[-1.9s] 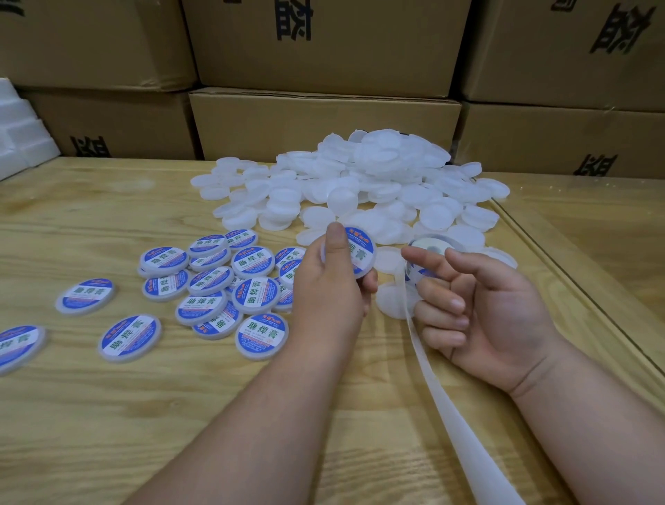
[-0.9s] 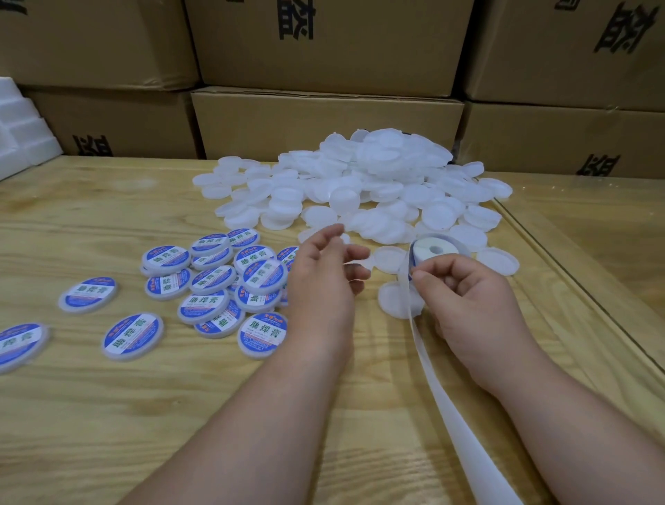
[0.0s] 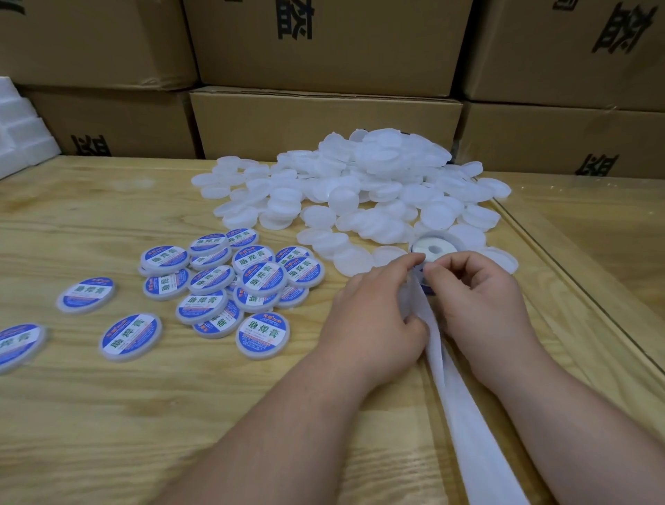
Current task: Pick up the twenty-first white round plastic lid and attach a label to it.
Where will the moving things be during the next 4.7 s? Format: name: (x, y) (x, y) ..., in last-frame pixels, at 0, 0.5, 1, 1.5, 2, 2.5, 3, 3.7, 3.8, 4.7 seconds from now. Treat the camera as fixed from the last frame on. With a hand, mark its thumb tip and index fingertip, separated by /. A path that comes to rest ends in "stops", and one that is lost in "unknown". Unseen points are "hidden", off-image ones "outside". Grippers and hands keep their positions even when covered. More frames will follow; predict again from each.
white round plastic lid: (406, 300) (408, 306) (412, 310) (418, 320) (424, 332) (432, 345) (410, 316) (384, 281) (395, 290) (397, 292)
label roll with backing strip: (433, 255) (435, 256) (435, 254) (443, 252) (459, 246) stops
left hand: (414, 318)/(421, 250) (424, 311)/(415, 240) (442, 318)/(424, 282) (443, 337)/(434, 330) (463, 383)/(467, 363) (463, 353)/(476, 263) (408, 320)/(412, 267) (412, 266)/(407, 274) (417, 288)/(420, 281) (418, 288)/(423, 270)
right hand: (424, 264)/(427, 269) (405, 272)/(407, 278) (421, 271)/(410, 262) (436, 265)/(430, 287) (451, 251)/(453, 284) (452, 268)/(447, 278) (442, 273)/(435, 284) (421, 296)/(429, 318) (420, 292)/(434, 319) (415, 294)/(413, 284)

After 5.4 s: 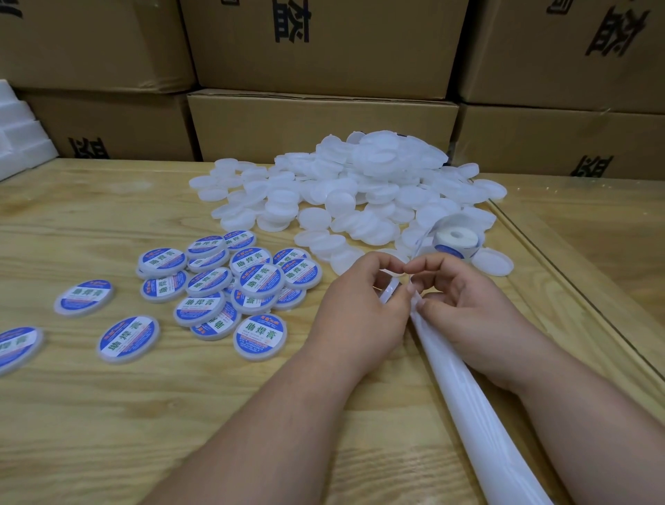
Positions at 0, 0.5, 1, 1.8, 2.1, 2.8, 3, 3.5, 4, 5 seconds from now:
white round plastic lid: (390, 289) (386, 288) (386, 287) (366, 277) (345, 267) (355, 270) (357, 269) (369, 265) (364, 270) (372, 273)
round blue and white label: hidden hidden hidden (392, 287) (384, 270) (396, 275) (398, 270) (424, 242) (387, 266) (378, 274)
left hand: (414, 281)/(410, 267) (397, 287)/(407, 267) (404, 280)/(406, 266) (376, 280)/(392, 268) (358, 271)/(374, 257) (368, 274)/(388, 258) (373, 272)/(391, 263) (362, 236)/(378, 234) (353, 254)/(382, 239) (373, 264)/(396, 245)
right hand: (412, 297)/(401, 270) (406, 298)/(404, 273) (401, 299)/(401, 300) (436, 296)/(414, 274) (436, 293)/(421, 279) (412, 282)/(413, 277) (413, 276)/(416, 273) (444, 255)/(446, 263) (439, 260)/(402, 275) (435, 263)/(393, 281)

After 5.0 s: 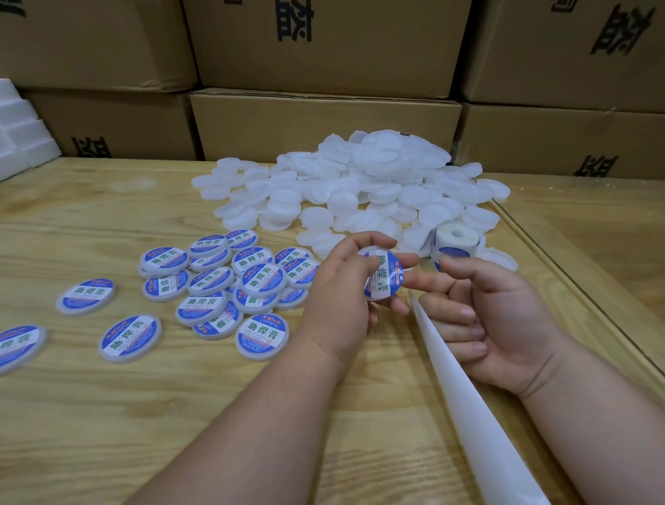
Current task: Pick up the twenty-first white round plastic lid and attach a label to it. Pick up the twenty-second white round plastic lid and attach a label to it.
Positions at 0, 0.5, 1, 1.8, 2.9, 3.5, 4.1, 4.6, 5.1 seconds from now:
white round plastic lid: (375, 273) (373, 273) (362, 261) (336, 242) (285, 259) (290, 272) stops
white round plastic lid: (355, 262) (355, 262) (355, 262) (355, 262) (355, 262) (365, 264) (389, 292) (411, 317) hidden
round blue and white label: (381, 274) (377, 273) (362, 261) (336, 242) hidden hidden hidden hidden hidden
left hand: (376, 263)/(399, 244) (384, 255)/(400, 243) (376, 268)/(378, 234) (324, 222)/(351, 241) (339, 236)/(340, 224) (394, 297)/(396, 265) (391, 300)/(392, 262) (414, 324)/(436, 266) (380, 243)/(399, 253)
right hand: (439, 263)/(396, 281) (440, 263)/(391, 279) (444, 257)/(398, 263) (450, 254)/(435, 255) (442, 264)/(438, 271) (437, 262)/(440, 279) (427, 264)/(426, 279) (449, 252)/(447, 289) (426, 283)/(424, 301)

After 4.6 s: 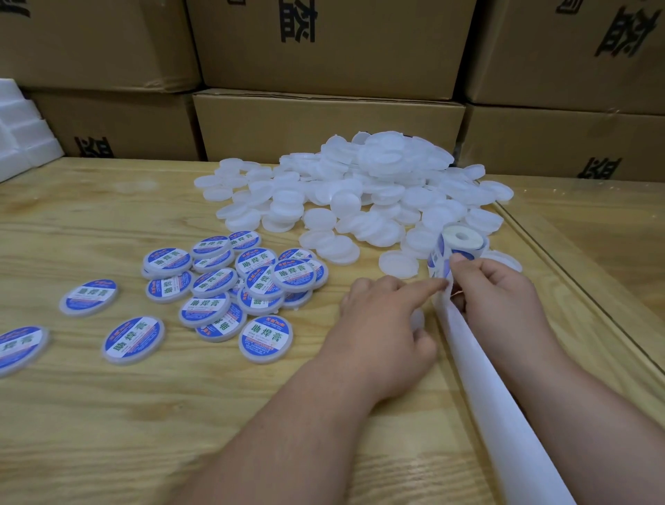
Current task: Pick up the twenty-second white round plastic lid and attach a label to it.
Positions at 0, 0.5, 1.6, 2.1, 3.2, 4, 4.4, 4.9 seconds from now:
white round plastic lid: (417, 321) hidden (379, 276) (388, 285) (354, 265) (363, 270) (379, 283) (374, 270)
label roll with backing strip: (461, 246) (457, 249) (448, 262) (448, 259) (445, 249) (450, 252) stops
round blue and white label: hidden hidden hidden hidden (400, 265) (411, 273) (412, 259) (416, 259)
left hand: (419, 328)/(441, 269) (385, 246)/(404, 256) (403, 279)/(408, 270) (420, 283)/(425, 282) (380, 264)/(400, 253) (390, 268)/(409, 264) (379, 261)/(407, 254) (354, 242)/(392, 241)
right hand: (454, 254)/(452, 292) (431, 286)/(429, 303) (391, 346)/(401, 349) (417, 295)/(415, 305) (417, 282)/(427, 271) (418, 274)/(425, 266) (417, 271)/(430, 276) (437, 273)/(445, 291)

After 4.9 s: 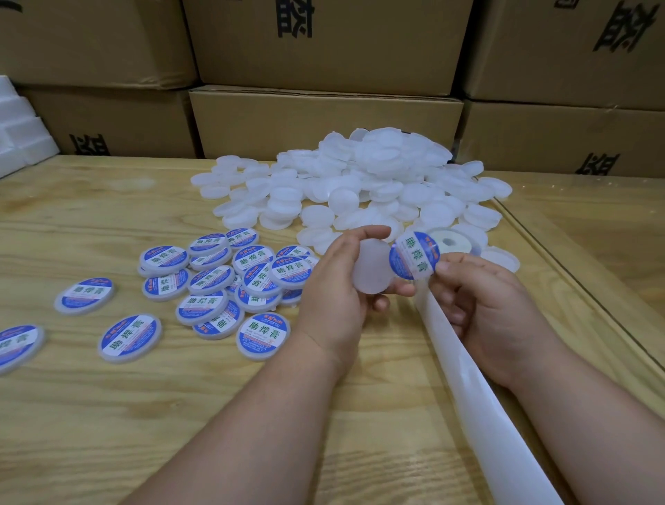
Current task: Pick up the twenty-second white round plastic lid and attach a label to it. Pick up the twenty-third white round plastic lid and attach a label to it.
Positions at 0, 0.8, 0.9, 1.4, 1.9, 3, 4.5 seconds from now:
white round plastic lid: (372, 267) (385, 273) (385, 273) (384, 275) (373, 266) (298, 244) (302, 251)
round blue and white label: (414, 255) (390, 273) (390, 273) (387, 276) (373, 266) (298, 244) hidden
left hand: (352, 239)/(390, 237) (380, 269)/(406, 248) (380, 267)/(406, 247) (385, 264)/(414, 249) (378, 280)/(393, 242) (332, 235)/(326, 223) (411, 311)/(414, 254)
right hand: (435, 269)/(444, 287) (413, 276)/(417, 306) (413, 276)/(419, 306) (406, 278)/(406, 308) (410, 278)/(391, 285) (420, 269)/(416, 278) (444, 257)/(460, 295)

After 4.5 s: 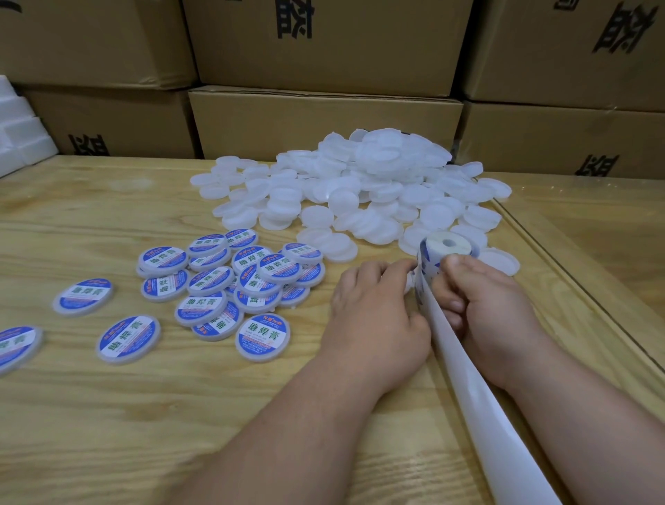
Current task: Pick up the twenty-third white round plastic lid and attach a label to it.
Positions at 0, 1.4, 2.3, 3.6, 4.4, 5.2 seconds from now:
white round plastic lid: hidden hidden (397, 281) (366, 265) (368, 266) (383, 267)
round blue and white label: hidden hidden hidden (407, 267) (431, 244) (394, 268)
left hand: (411, 312)/(414, 255) (419, 277)/(439, 271) (425, 285)/(425, 262) (386, 268)/(393, 245) (358, 254)/(378, 234) (373, 256)/(396, 237)
right hand: (444, 258)/(461, 296) (441, 249)/(455, 301) (426, 302)/(416, 302) (430, 280)/(424, 273) (452, 251)/(453, 267) (456, 252)/(411, 277)

